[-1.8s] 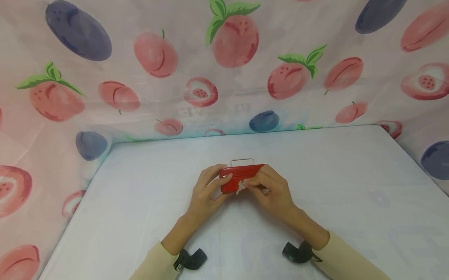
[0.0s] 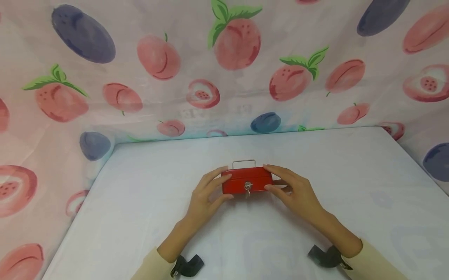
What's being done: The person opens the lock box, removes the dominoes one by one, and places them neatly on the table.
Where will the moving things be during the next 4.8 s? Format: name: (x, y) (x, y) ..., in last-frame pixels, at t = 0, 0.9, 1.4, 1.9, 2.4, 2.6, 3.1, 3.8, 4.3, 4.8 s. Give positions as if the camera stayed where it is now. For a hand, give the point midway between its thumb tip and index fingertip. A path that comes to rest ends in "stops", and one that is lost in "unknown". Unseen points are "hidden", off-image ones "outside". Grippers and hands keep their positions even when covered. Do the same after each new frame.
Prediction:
red metal lock box: (247, 180) (249, 186) (252, 182) (253, 177) (254, 173) stops
small silver keys: (248, 187) (250, 196) (254, 196) (255, 192) (256, 188) (257, 187) (255, 186) (253, 192) stops
left hand: (233, 185) (231, 186) (237, 183) (238, 179) (240, 175) (240, 174) (240, 174) (238, 179) (236, 178) (236, 176)

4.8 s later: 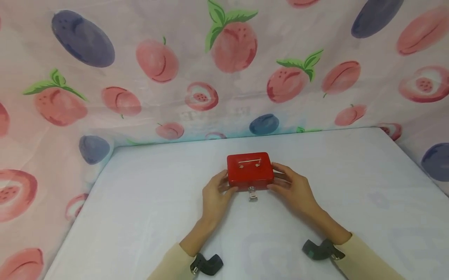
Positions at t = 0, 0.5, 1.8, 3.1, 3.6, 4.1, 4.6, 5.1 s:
left hand: (234, 178) (236, 178) (234, 177) (234, 171) (233, 167) (233, 162) (232, 159) (232, 157)
right hand: (271, 175) (270, 176) (270, 174) (271, 171) (271, 167) (271, 163) (272, 159) (271, 154)

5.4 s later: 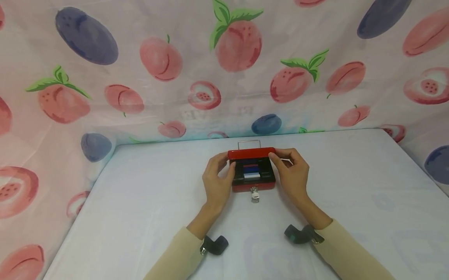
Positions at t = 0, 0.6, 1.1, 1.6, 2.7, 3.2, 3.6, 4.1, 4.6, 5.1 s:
right hand: (273, 153) (274, 150) (273, 148) (272, 149) (269, 152) (270, 155) (269, 157) (269, 157) (272, 156) (259, 158)

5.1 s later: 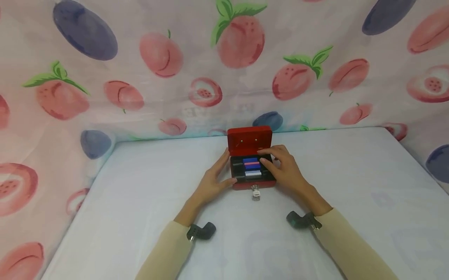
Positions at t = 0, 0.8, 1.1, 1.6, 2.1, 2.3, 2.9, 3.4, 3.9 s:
right hand: (260, 157) (251, 158) (252, 159) (251, 158) (252, 158) (252, 157) (255, 158) (254, 161) (254, 163)

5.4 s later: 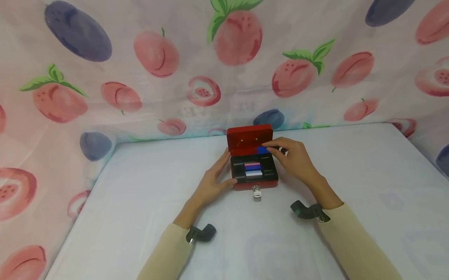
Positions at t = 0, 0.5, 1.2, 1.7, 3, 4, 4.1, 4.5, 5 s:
blue domino: (265, 150) (284, 145) (290, 151) (288, 156) stops
right hand: (266, 148) (287, 142) (292, 147) (290, 152) (288, 156) stops

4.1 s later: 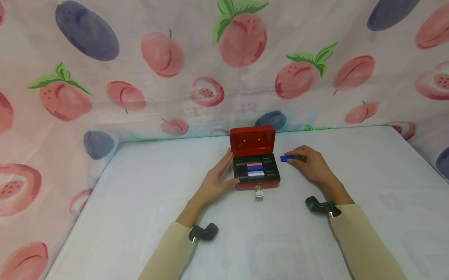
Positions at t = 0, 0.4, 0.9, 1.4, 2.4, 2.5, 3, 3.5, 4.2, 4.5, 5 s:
right hand: (288, 158) (288, 157) (288, 158) (287, 158) (288, 156) (288, 155) (291, 147) (279, 146) (261, 158) (258, 161) (256, 163)

